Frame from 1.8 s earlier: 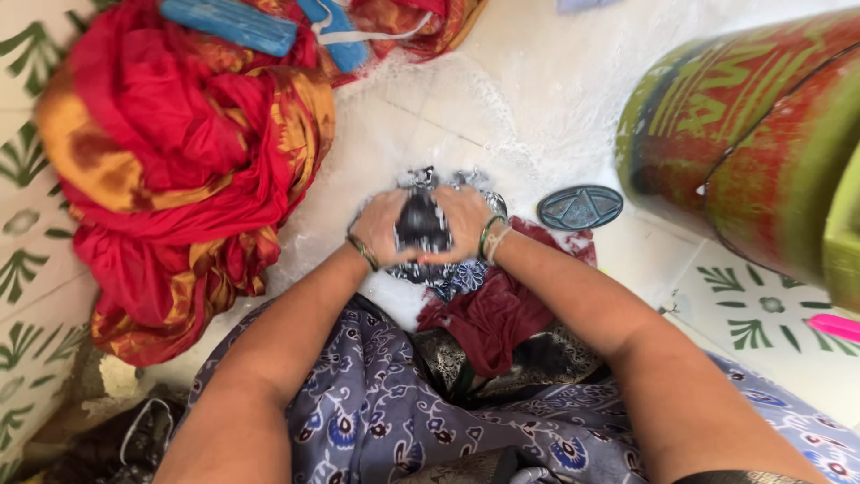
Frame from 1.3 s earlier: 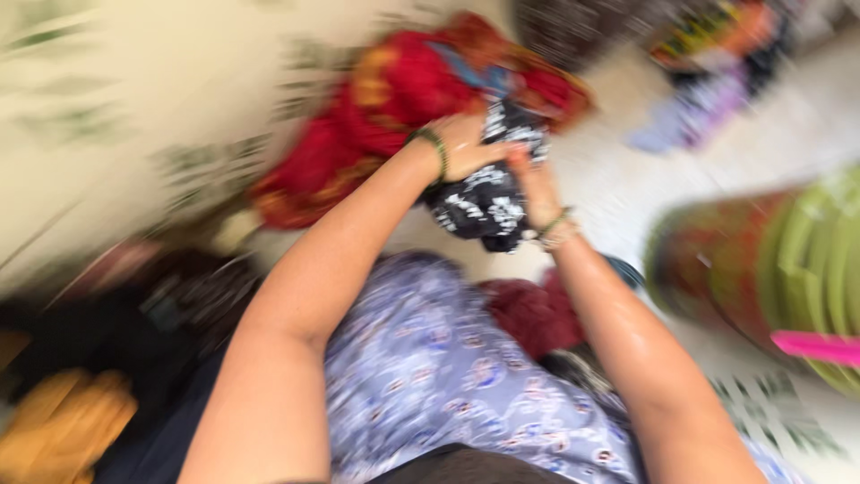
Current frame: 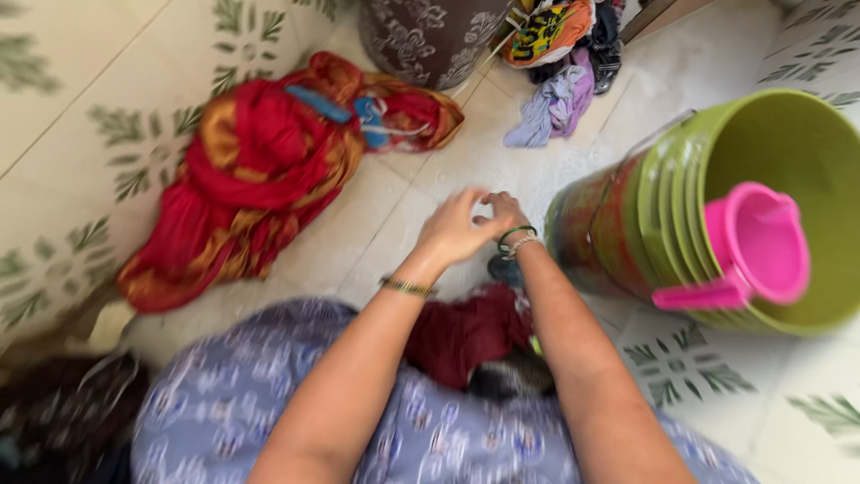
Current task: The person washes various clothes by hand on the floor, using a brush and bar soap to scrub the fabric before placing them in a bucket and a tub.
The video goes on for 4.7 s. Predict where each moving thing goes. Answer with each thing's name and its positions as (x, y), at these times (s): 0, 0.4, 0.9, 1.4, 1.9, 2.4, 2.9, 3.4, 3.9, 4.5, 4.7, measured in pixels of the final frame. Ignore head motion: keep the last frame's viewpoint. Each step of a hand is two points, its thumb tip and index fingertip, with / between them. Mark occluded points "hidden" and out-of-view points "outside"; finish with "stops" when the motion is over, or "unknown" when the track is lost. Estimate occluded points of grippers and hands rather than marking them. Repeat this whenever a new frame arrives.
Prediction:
lavender unicorn shirt: (556, 105) (557, 94) (467, 302) (415, 276) (425, 298) (483, 292) (456, 237) (454, 255) (471, 260) (463, 234) (416, 273)
left hand: (508, 221)/(484, 190) (464, 230)/(448, 209) (395, 266)/(383, 216) (398, 200)/(411, 193) (382, 243)/(375, 213) (443, 285)/(424, 276) (250, 178)/(246, 172) (405, 274)/(398, 234) (471, 264)/(432, 214) (451, 279)/(433, 229) (466, 314)/(461, 283)
right hand: (476, 216)/(484, 197) (509, 179)/(503, 170) (430, 252)/(428, 243) (482, 240)/(481, 207) (468, 254)/(465, 257) (548, 208)/(544, 219) (619, 194)/(609, 206) (467, 254)/(474, 199) (651, 284)/(587, 219) (508, 205)/(513, 171) (461, 285)/(451, 254)

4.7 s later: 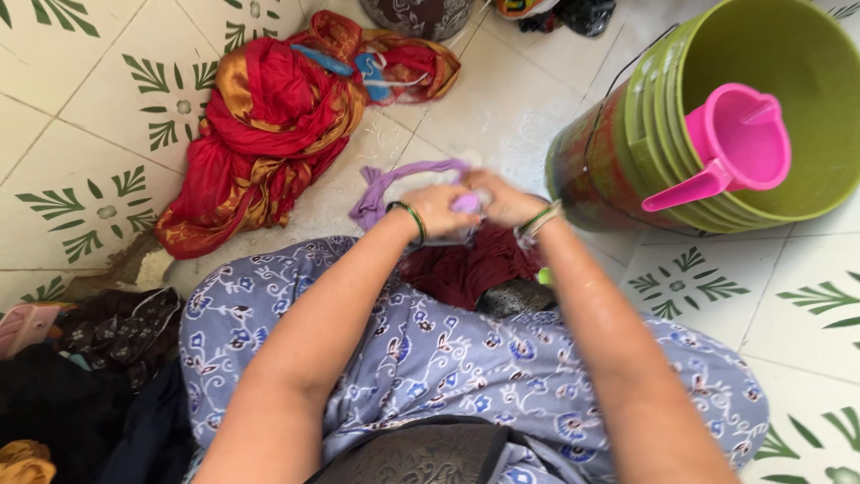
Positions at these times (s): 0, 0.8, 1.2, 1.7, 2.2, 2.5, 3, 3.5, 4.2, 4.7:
lavender unicorn shirt: (430, 192) (557, 40) (462, 156) (472, 139) (472, 139) (472, 139) (472, 139) (472, 139) (472, 139) (415, 151)
pink plastic mug: (736, 141) (736, 141) (727, 133) (773, 70) outside outside (647, 165) (651, 188) (722, 120) (490, 101)
brown floral bucket: (417, 16) (417, 16) (417, 16) outside outside outside outside outside (433, 33) (433, 33)
left hand: (477, 225)/(471, 203) outside (418, 168)/(413, 137) outside (471, 50)/(458, 32) (457, 43)/(444, 23) (635, 147)/(661, 74) outside (488, 90)/(495, 99) (425, 197)/(386, 180)
right hand: (471, 209)/(460, 182) (703, 61)/(729, 54) (664, 123)/(703, 117) (780, 89)/(793, 85) outside outside (654, 159)/(637, 156) (633, 153)/(627, 150) (731, 167)/(726, 157) (507, 126)/(510, 123)

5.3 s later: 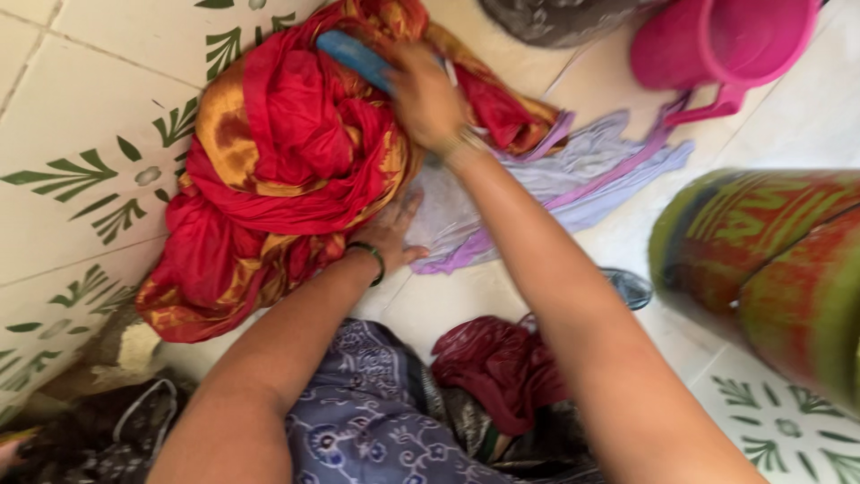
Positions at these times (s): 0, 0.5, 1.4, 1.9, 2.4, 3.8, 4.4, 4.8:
lavender unicorn shirt: (537, 188) (486, 203) (541, 197) (519, 206) (542, 226) (508, 225) (532, 220) (518, 222)
blue soap bar: (357, 59) (520, 139) (604, 188) (600, 179) (654, 250) (548, 210) (480, 194) (439, 229)
left hand: (424, 255)/(417, 189) (420, 267)/(424, 199) (402, 257)/(407, 238) (405, 253)/(397, 234) (415, 256)/(418, 248) (412, 290)/(370, 220) (417, 281)/(384, 220) (412, 293)/(380, 227)
right hand: (397, 80)/(396, 53) (492, 163)/(510, 133) (567, 185)/(590, 168) (577, 178)/(600, 182) (612, 240)/(620, 210) (528, 226)/(535, 214) (458, 224)/(455, 202) (441, 241)/(443, 237)

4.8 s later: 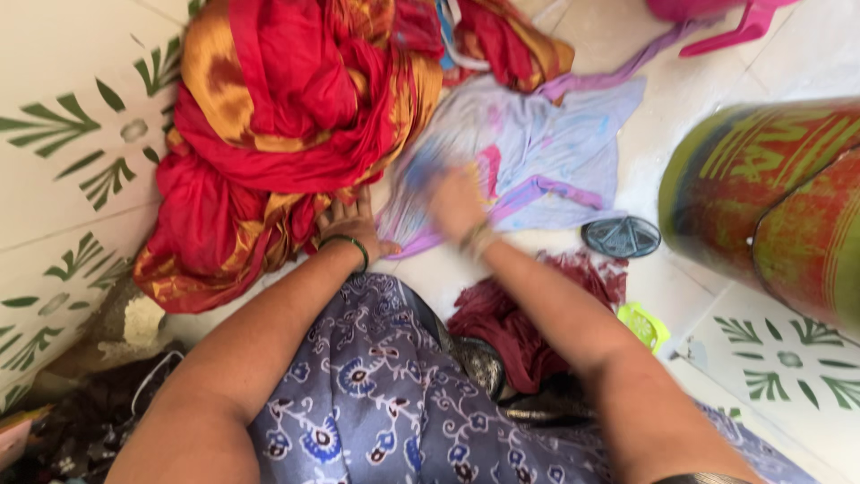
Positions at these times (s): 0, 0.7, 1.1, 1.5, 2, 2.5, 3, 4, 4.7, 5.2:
lavender unicorn shirt: (511, 159) (509, 158) (498, 156) (499, 164) (510, 160) (504, 160) (515, 167) (529, 157) (518, 154) (516, 155)
blue soap bar: (425, 175) (429, 154) (528, 131) (432, 55) stops
dark oval scrub brush: (621, 237) (621, 237) (621, 237) (621, 237) (623, 208) (551, 155) (583, 146) (459, 144) (549, 173) (532, 149)
right hand: (429, 191)/(430, 186) (421, 177)/(425, 159) (512, 131)/(533, 99) (533, 182)/(538, 146) (605, 223)/(640, 178) (550, 170)/(545, 142) (574, 157)/(571, 135) (455, 161)/(451, 148) (535, 188)/(530, 169) (523, 168)/(519, 147)

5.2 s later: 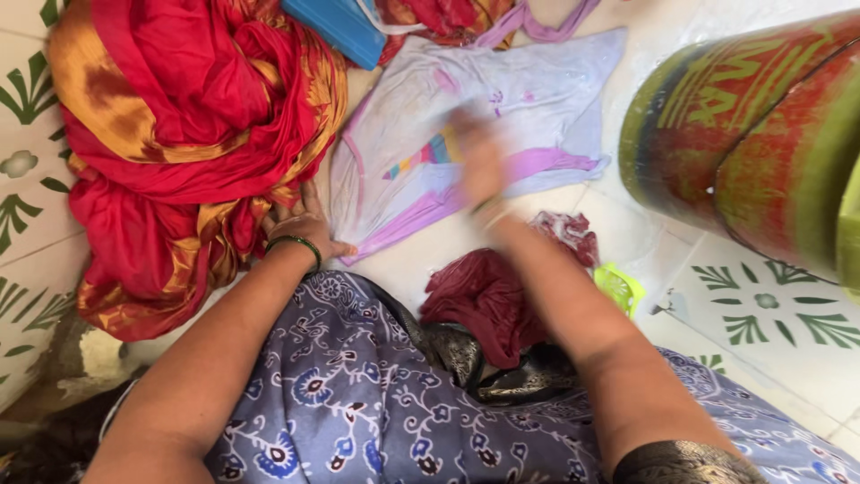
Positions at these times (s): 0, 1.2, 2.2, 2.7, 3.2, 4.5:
dark oval scrub brush: (468, 124) (375, 212) (394, 80) (419, 63) (478, 133) (412, 64)
right hand: (465, 145)/(457, 123) (366, 213)/(347, 196) (387, 130)/(374, 112) (403, 121)/(392, 85) (462, 162)/(456, 130) (409, 116)/(394, 93)

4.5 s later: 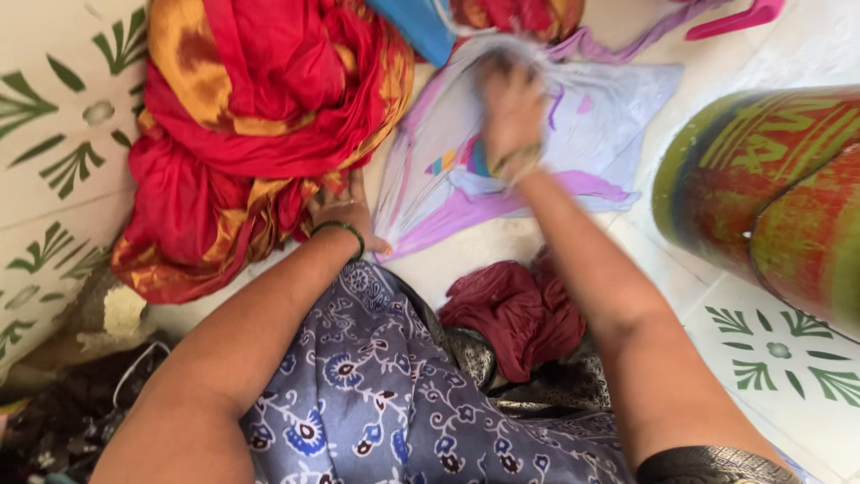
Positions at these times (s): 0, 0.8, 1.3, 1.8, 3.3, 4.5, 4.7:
lavender unicorn shirt: (517, 141) (508, 140) (528, 129) (547, 108) (481, 182) outside outside
dark oval scrub brush: (505, 74) (658, 86) (659, 196) (643, 251) (643, 251) hidden hidden
left hand: (389, 255)/(352, 162) (390, 250)/(346, 156) (407, 243)/(385, 166) (550, 113)/(537, 88) (505, 210)/(481, 158) outside outside
right hand: (476, 122)/(466, 98) (603, 116)/(607, 80) (624, 217)/(621, 177) (539, 105)/(549, 91) (464, 200)/(483, 165) outside outside

